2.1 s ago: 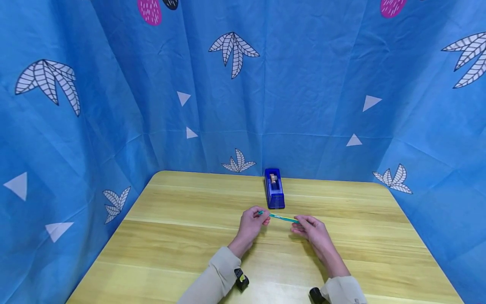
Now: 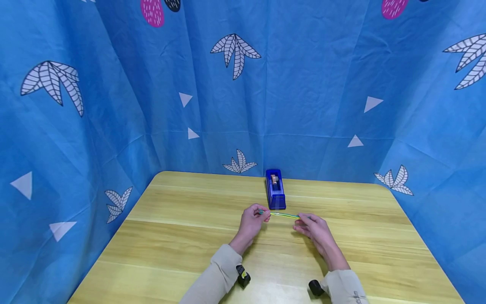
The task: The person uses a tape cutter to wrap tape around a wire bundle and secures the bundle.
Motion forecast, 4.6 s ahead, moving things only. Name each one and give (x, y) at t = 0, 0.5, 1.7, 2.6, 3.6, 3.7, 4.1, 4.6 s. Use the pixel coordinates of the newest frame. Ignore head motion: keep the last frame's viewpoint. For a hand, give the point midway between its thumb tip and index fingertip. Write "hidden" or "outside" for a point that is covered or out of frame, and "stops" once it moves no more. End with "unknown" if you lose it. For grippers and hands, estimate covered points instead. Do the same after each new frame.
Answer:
right hand: (299, 214) (300, 212) (302, 208) (301, 207) (302, 203) (301, 203) stops

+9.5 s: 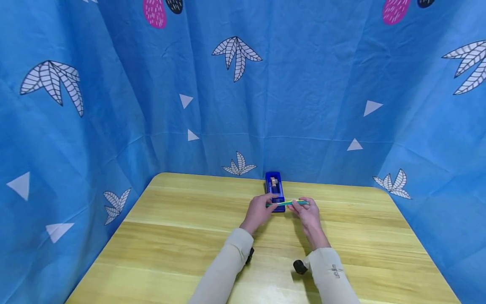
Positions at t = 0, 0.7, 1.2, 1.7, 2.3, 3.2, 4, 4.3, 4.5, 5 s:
right hand: (297, 199) (297, 199) (287, 199) (282, 202) stops

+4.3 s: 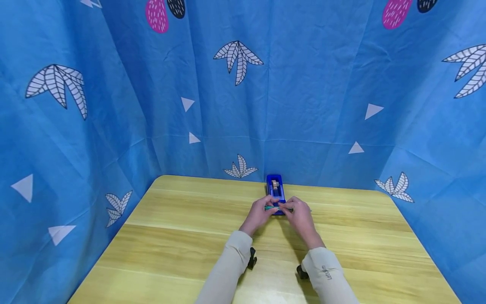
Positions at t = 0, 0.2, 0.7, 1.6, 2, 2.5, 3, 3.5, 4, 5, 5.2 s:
left hand: (280, 204) (280, 204) (280, 205) (274, 208) (274, 211) stops

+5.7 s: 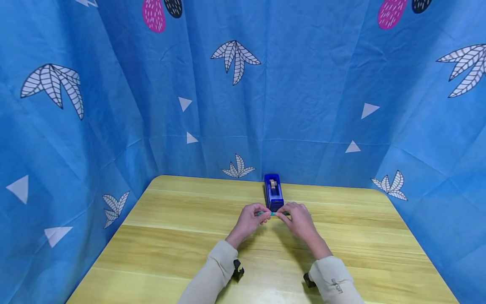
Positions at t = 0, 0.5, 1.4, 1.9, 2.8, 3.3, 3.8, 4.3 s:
left hand: (272, 212) (271, 213) (268, 213) (263, 212) (260, 211) (259, 211) (256, 211) (253, 214)
right hand: (278, 214) (277, 215) (282, 215) (288, 215) (292, 215) (291, 214) (292, 216) (290, 219)

